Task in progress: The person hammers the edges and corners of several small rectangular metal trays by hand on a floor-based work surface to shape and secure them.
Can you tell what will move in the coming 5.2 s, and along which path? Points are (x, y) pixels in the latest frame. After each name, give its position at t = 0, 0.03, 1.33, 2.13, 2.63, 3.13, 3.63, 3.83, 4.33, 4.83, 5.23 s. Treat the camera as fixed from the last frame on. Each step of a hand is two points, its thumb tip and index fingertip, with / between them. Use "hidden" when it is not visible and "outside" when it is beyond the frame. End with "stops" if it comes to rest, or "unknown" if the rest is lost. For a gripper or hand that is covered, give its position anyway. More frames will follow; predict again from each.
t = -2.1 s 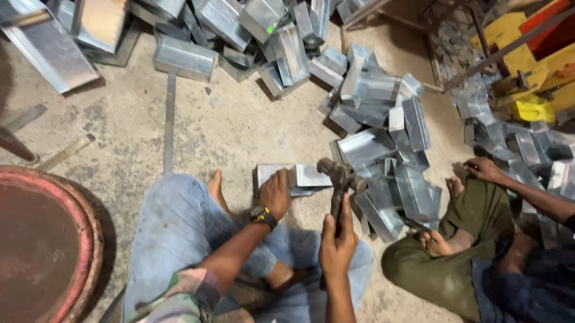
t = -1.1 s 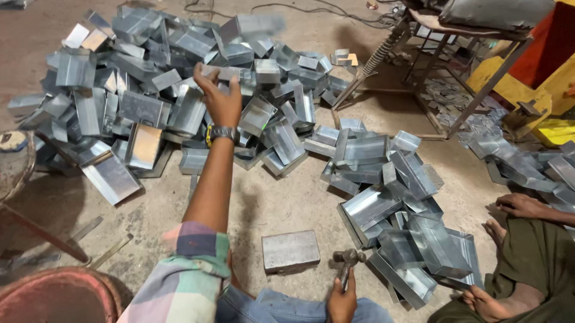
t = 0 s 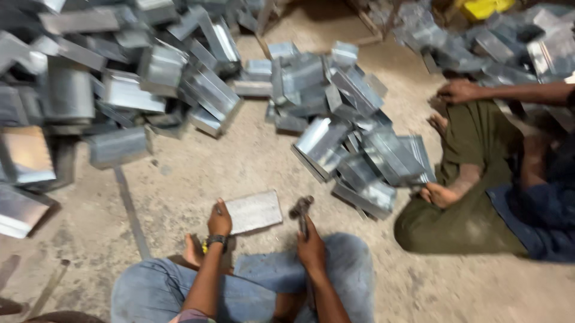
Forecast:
ball-peen hammer: (304, 223) (301, 220) (300, 227) (324, 201) (313, 199) (311, 210) (317, 203) (330, 208) (301, 206) (298, 206) (281, 205)
rectangular steel anvil block: (252, 213) (251, 210) (244, 222) stops
galvanized sheet-metal tray: (394, 156) (394, 156) (277, 190) (256, 190) (253, 189) (257, 200) (253, 187) (253, 192) (255, 191) (255, 206) (259, 216)
left hand: (221, 200)/(221, 202) (219, 201)/(220, 204) (265, 224)/(264, 220) (256, 185)/(238, 166) (255, 188)/(239, 169) (238, 188)/(235, 183) (262, 195)/(239, 171) (261, 201)/(243, 172) (259, 204)/(246, 175) (260, 221)/(257, 199) (261, 234)/(260, 211)
right hand: (298, 231)/(307, 213) (297, 232)/(306, 214) (297, 237)/(302, 217) (317, 229)/(330, 206) (311, 226)/(318, 205) (310, 226)/(316, 207) (314, 223)/(324, 201) (322, 237)/(340, 212) (302, 229)/(311, 207) (299, 228)/(306, 205) (284, 220)/(287, 208)

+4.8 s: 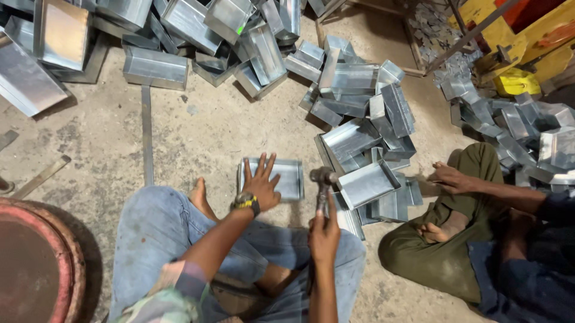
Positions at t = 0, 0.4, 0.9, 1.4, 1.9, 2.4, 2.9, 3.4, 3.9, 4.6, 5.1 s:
ball-peen hammer: (323, 193) (315, 187) (305, 192) (338, 198) (409, 224) (326, 188) (324, 192) (319, 191) (290, 178) (279, 191) (295, 185)
galvanized sheet-metal tray: (271, 179) (272, 190) (273, 188) (274, 174) (272, 175) (273, 175) (272, 177) (282, 177) (288, 175) (290, 178) (285, 174)
left hand: (277, 194)/(279, 173) (274, 207)/(279, 185) (278, 208)/(277, 184) (271, 171)/(274, 166) (272, 176)/(275, 165) (273, 175)/(275, 165) (271, 176)/(274, 159) (261, 188)/(254, 169) (261, 188)/(253, 169) (264, 190)/(257, 171) (261, 186)/(253, 166)
right hand: (319, 213)/(330, 195) (312, 201)/(321, 191) (304, 205)/(314, 189) (329, 212)/(335, 202) (385, 218)/(380, 200) (321, 202)/(323, 193) (318, 201)/(317, 198) (309, 199)/(308, 198) (291, 196)/(297, 191) (282, 207)/(290, 190) (295, 203)/(303, 184)

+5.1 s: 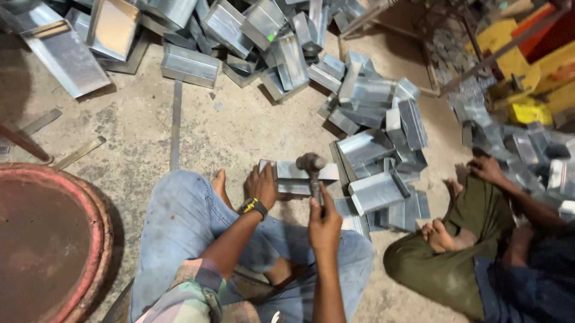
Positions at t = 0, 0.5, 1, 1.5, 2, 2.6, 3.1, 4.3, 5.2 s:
ball-peen hammer: (314, 181) (354, 176) (364, 205) (352, 178) (336, 189) (442, 192) (348, 167) (339, 188) (342, 213)
galvanized sheet-metal tray: (299, 173) (300, 173) (304, 171) (288, 171) (289, 174) (315, 173) (314, 175) (286, 169) (292, 186)
left hand: (275, 183)/(270, 163) (300, 164)/(302, 159) (284, 166)/(288, 158) (285, 173)/(289, 164) (288, 172)/(290, 163) (290, 183)/(286, 168) (287, 181)/(286, 170) (285, 170)/(289, 161) (267, 185)/(261, 192)
right hand: (312, 198)/(321, 182) (350, 198)/(363, 179) (358, 222)/(368, 209) (344, 191)/(357, 179) (334, 203)/(342, 192) (426, 202)/(400, 191) (339, 183)/(348, 163) (332, 206)/(340, 194) (344, 213)/(341, 210)

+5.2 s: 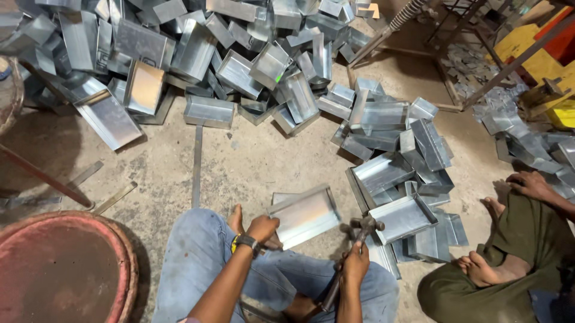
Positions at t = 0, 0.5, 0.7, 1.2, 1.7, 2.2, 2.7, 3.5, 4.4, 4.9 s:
ball-peen hammer: (357, 242) (352, 240) (349, 241) (322, 243) (323, 239) (324, 241) (335, 230) (353, 226) (359, 235) (393, 243)
galvanized sheet-metal tray: (402, 218) (402, 218) (402, 218) (402, 218) (359, 229) (331, 206) (298, 202) (297, 194) (304, 202) (298, 196)
left hand: (279, 218)/(274, 225) (286, 104)/(275, 96) (275, 191)/(269, 184) (338, 219)/(339, 208) (350, 248)/(353, 242) (317, 223)/(319, 221) (309, 200)/(292, 177) (304, 194)/(295, 171) (291, 205)/(290, 188) (301, 205)/(289, 174)
right hand: (359, 242)/(356, 239) (349, 237)/(347, 237) (342, 239)/(344, 239) (311, 245)/(322, 245) (308, 251)/(317, 250) (313, 245)/(324, 244) (332, 243)/(338, 236) (349, 244)/(359, 231) (353, 245)/(360, 235) (371, 263)/(384, 244)

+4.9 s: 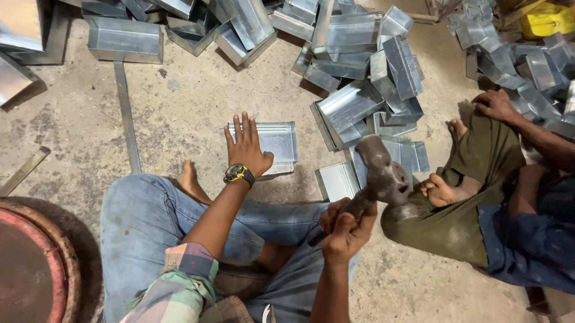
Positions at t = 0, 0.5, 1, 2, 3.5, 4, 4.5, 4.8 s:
ball-peen hammer: (368, 193) (316, 172) (322, 167) (398, 205) (337, 203) (266, 177) (276, 172) (315, 177)
galvanized sheet-metal tray: (263, 144) (262, 145) (262, 170) (261, 157) (278, 158) stops
left hand: (268, 155)/(250, 119) (268, 156)/(250, 120) (266, 184)/(250, 146) (265, 162)/(265, 149) (254, 172)/(248, 159) (251, 168)/(245, 156) (249, 166)/(241, 150) (251, 166)/(242, 151)
right hand: (345, 216)/(358, 193) (309, 192)/(314, 179) (313, 186)/(318, 172) (360, 196)/(363, 179) (308, 215)/(310, 197) (264, 195)/(273, 186) (273, 192)/(281, 180) (299, 211)/(332, 180)

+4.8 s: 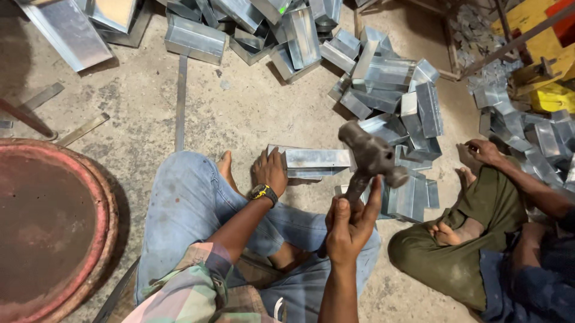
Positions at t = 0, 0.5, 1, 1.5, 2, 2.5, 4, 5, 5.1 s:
ball-peen hammer: (361, 178) (317, 159) (346, 177) (431, 192) (411, 188) (377, 182) (399, 185) (386, 156) (329, 151)
galvanized sheet-metal tray: (309, 160) (309, 156) (313, 156) (320, 163) (319, 162) (319, 161) (292, 152) (315, 159) (316, 155)
left hand: (282, 165)/(277, 149) (284, 160)/(278, 149) (288, 150)/(289, 133) (322, 153)/(325, 149) (322, 151)/(322, 148) (306, 152)/(316, 137) (291, 159)/(296, 146) (292, 170)/(286, 150) (292, 170)/(287, 151)
right hand: (342, 205)/(375, 183) (315, 190)/(327, 166) (338, 202)/(357, 179) (402, 201)/(432, 185) (392, 194)/(389, 191) (370, 201)/(387, 182) (381, 209)/(403, 192) (366, 172)/(361, 162) (340, 171)/(347, 154)

